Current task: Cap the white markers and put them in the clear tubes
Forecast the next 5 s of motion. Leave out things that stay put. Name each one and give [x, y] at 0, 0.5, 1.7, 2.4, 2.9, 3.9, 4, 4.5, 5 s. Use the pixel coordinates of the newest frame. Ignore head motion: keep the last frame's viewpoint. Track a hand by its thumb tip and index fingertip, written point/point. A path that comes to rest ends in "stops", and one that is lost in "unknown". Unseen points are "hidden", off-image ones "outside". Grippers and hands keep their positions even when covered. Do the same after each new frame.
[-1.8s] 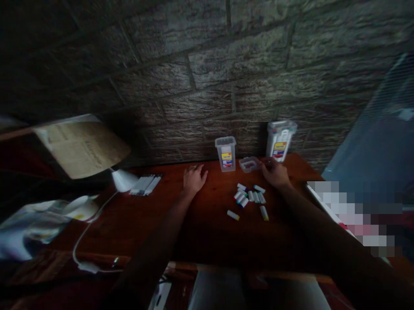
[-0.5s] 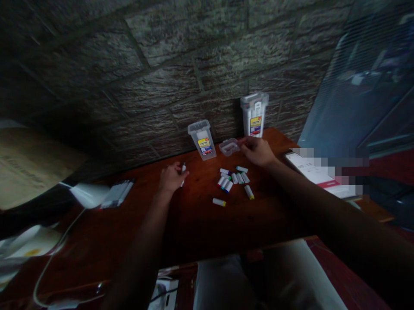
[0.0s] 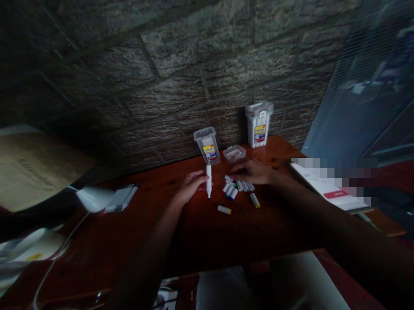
white cap with purple end: [228, 178] [228, 178] [229, 175] [228, 172] stops

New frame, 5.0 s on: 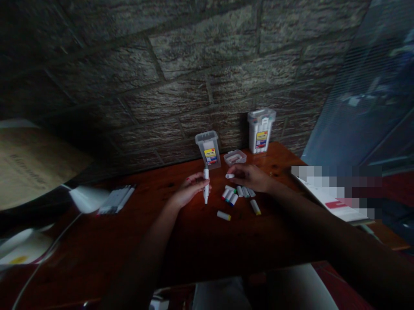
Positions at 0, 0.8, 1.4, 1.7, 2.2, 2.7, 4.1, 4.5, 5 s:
white marker: [206, 184] [210, 191] [209, 193] [210, 193] [211, 192] [222, 184] [261, 165] [262, 167] [241, 178]
white cap with purple end: [230, 176] [232, 167] [224, 176] [222, 176] [221, 172] [228, 164] [269, 149] [271, 151] [242, 157]
left hand: [210, 182]/[209, 180] [215, 192]/[212, 189] [216, 193]/[213, 190] [216, 193]/[213, 190] [218, 192]/[214, 190] [216, 175]/[218, 186] [214, 180]/[212, 190] [215, 181]/[212, 190] [217, 175]/[221, 184]
right hand: [231, 181]/[230, 177] [234, 161]/[233, 164] [228, 172]/[224, 172] [228, 176]/[223, 172] [225, 182]/[218, 166] [224, 170]/[224, 156] [274, 135]/[269, 156] [275, 136]/[267, 155] [238, 152]/[235, 167]

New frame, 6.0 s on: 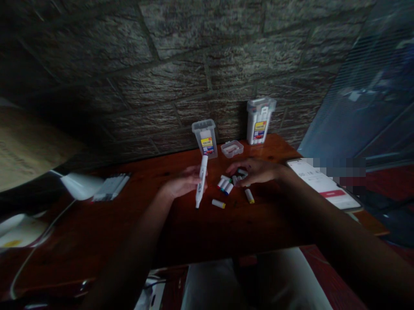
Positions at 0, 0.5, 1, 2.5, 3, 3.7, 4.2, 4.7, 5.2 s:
white marker: [201, 184] [215, 187] [209, 192] [193, 158] [195, 160] [200, 159] [200, 159] [202, 160] [208, 165]
white cap with purple end: [204, 162] [213, 167] [214, 172] [184, 150] [185, 150] [182, 154] [182, 159] [183, 160] hidden
white cap with purple end: hidden hidden hidden hidden [233, 165] [242, 158] [230, 164] stops
left hand: [202, 182]/[206, 175] [216, 188]/[220, 179] [212, 191]/[216, 183] [194, 155]/[192, 158] [196, 157]/[193, 158] [198, 159]/[195, 158] [193, 156]/[193, 160] [194, 159]/[196, 158] [196, 156]/[203, 160]
right hand: [238, 187]/[227, 176] [241, 167]/[244, 169] [246, 178]/[243, 172] [217, 207]/[215, 183] [220, 165]/[226, 169] [232, 159]/[229, 157] [226, 167]/[220, 161] [224, 167]/[220, 161] [224, 169]/[222, 164]

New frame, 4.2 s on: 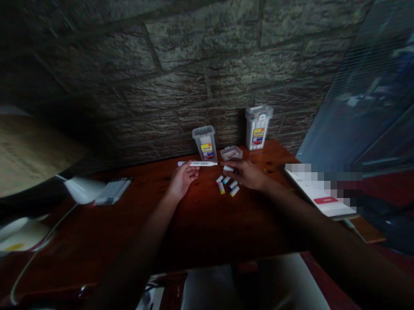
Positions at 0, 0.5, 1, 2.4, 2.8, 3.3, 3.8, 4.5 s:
white marker: [200, 164] [201, 165] [208, 170] [211, 175] [213, 177] [215, 173] [214, 170] [211, 171]
left hand: [193, 161]/[193, 164] [194, 164]/[196, 163] [196, 161]/[203, 165] [207, 171]/[212, 175] [212, 173]/[211, 181] [213, 175]/[211, 174] [211, 175]/[210, 170] [209, 175]/[209, 172]
right hand: [224, 172]/[219, 166] [223, 171]/[219, 166] [222, 173]/[221, 169] [217, 180]/[219, 183] [217, 180]/[225, 187] [223, 163]/[224, 168] [225, 163]/[226, 163] [226, 166]/[225, 163]

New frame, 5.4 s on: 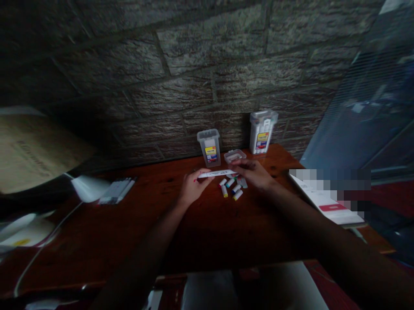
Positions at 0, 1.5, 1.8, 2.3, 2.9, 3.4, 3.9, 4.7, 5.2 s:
white marker: [216, 173] [209, 108] [206, 121] [202, 141] [202, 149] hidden hidden hidden hidden
white cap with purple end: [230, 171] [216, 93] [208, 109] [200, 128] [200, 138] hidden hidden hidden hidden
left hand: [213, 177]/[213, 174] [206, 169]/[203, 158] [208, 169]/[205, 159] [207, 169]/[204, 159] [206, 169]/[203, 160] [206, 168]/[204, 160] [195, 167]/[195, 164] [155, 177]/[142, 176] [170, 175]/[173, 171]
right hand: [229, 168]/[230, 168] [206, 107]/[208, 108] [205, 124]/[208, 104] [201, 135]/[198, 125] [200, 137]/[197, 139] [201, 136]/[197, 138] [200, 123]/[201, 128] [202, 120]/[204, 124] [205, 133]/[205, 138]

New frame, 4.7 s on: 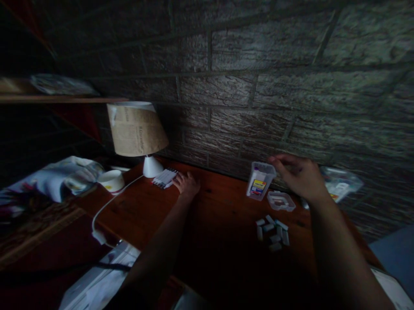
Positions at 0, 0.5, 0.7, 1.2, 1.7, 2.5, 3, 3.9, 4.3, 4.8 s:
white marker: hidden [212, 185] [229, 190] [245, 199] [248, 205] [247, 205] [246, 208] [246, 214] stops
white cap with teal end: hidden hidden hidden hidden hidden [281, 207] [276, 205] [276, 203] [276, 204] [266, 209]
left hand: [197, 180]/[187, 174] [210, 185]/[214, 182] [232, 186]/[234, 183] [247, 193]/[246, 191] [249, 202]/[250, 195] [250, 205]/[249, 198] [251, 206]/[250, 199] [252, 217]/[254, 210] [252, 220]/[255, 212] [252, 221]/[255, 213]
right hand: [272, 159]/[269, 161] [271, 173]/[266, 175] [281, 195]/[275, 196] [276, 217]/[272, 215] [276, 218]/[270, 216] [282, 207]/[278, 204] [277, 212]/[274, 203] [275, 207]/[277, 201] [276, 206]/[277, 201] [267, 210]/[268, 209]

